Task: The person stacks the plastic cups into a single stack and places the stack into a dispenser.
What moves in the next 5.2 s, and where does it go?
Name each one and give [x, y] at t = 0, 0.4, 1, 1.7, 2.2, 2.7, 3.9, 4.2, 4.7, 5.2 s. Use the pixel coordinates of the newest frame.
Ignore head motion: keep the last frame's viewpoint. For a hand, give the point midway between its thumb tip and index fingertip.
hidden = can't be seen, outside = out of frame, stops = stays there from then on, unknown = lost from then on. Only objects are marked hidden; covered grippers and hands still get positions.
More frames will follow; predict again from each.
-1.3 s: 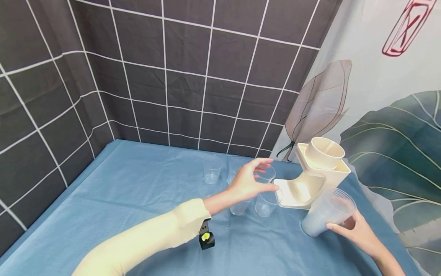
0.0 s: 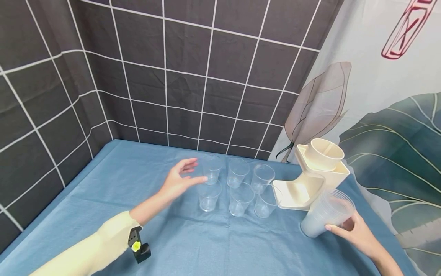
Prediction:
clear plastic cup: [209, 195] [209, 195] [209, 195] [210, 195] [210, 195] [210, 195] [213, 183] [219, 180] [236, 178] [253, 179]
left hand: [204, 169] [202, 182] [208, 189] [211, 192] [212, 192] [212, 191] [216, 179] [223, 176] [238, 174] [257, 175]

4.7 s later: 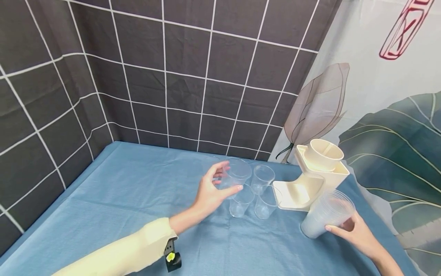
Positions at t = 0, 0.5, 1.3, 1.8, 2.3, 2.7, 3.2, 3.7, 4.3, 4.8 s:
clear plastic cup: [236, 179] [252, 179] [277, 182] [289, 183] [304, 183] [312, 184] [325, 185] [340, 179] [352, 181] [350, 192]
left hand: [238, 174] [256, 176] [280, 179] [294, 181] [308, 180] [315, 180] [325, 179] [340, 173] [352, 179] [350, 187]

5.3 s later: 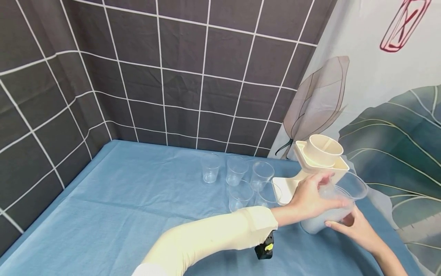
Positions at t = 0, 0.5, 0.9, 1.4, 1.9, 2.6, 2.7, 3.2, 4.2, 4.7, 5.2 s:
clear plastic cup: [344, 193] [340, 201] [338, 202] stops
left hand: [345, 187] [344, 194] [342, 195] [340, 193] [339, 194] [315, 190] [310, 187] [280, 172] [225, 154] [211, 155] [209, 161]

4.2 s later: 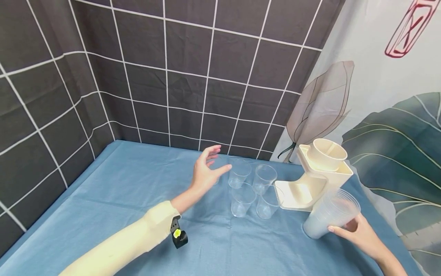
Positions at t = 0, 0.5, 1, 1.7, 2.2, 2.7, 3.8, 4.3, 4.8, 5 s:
clear plastic cup: [213, 171] [213, 171] [213, 171] [214, 171] [213, 171] [213, 172] [219, 169] [228, 168] [241, 166] [246, 166]
left hand: [229, 156] [214, 157] [212, 163] [215, 167] [216, 168] [215, 168] [221, 166] [230, 163] [243, 162] [248, 163]

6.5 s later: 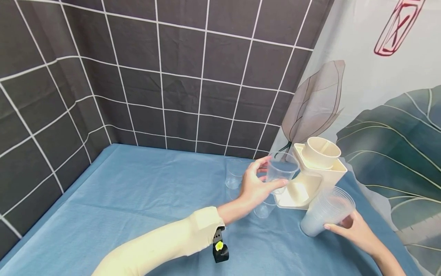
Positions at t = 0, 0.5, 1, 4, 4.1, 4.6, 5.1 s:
clear plastic cup: [281, 172] [292, 173] [308, 175] [340, 198] [339, 198] [337, 204] [336, 204]
left hand: [283, 168] [296, 171] [310, 170] [341, 191] [341, 192] [340, 197] [340, 196]

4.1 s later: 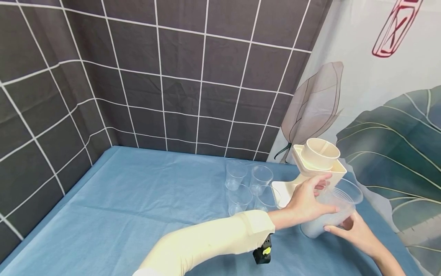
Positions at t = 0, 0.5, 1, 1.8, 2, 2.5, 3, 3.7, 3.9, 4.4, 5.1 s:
left hand: [340, 193] [339, 197] [340, 197] [331, 195] [325, 193] [308, 190] [283, 183] [249, 178] [240, 181] [233, 190] [241, 197]

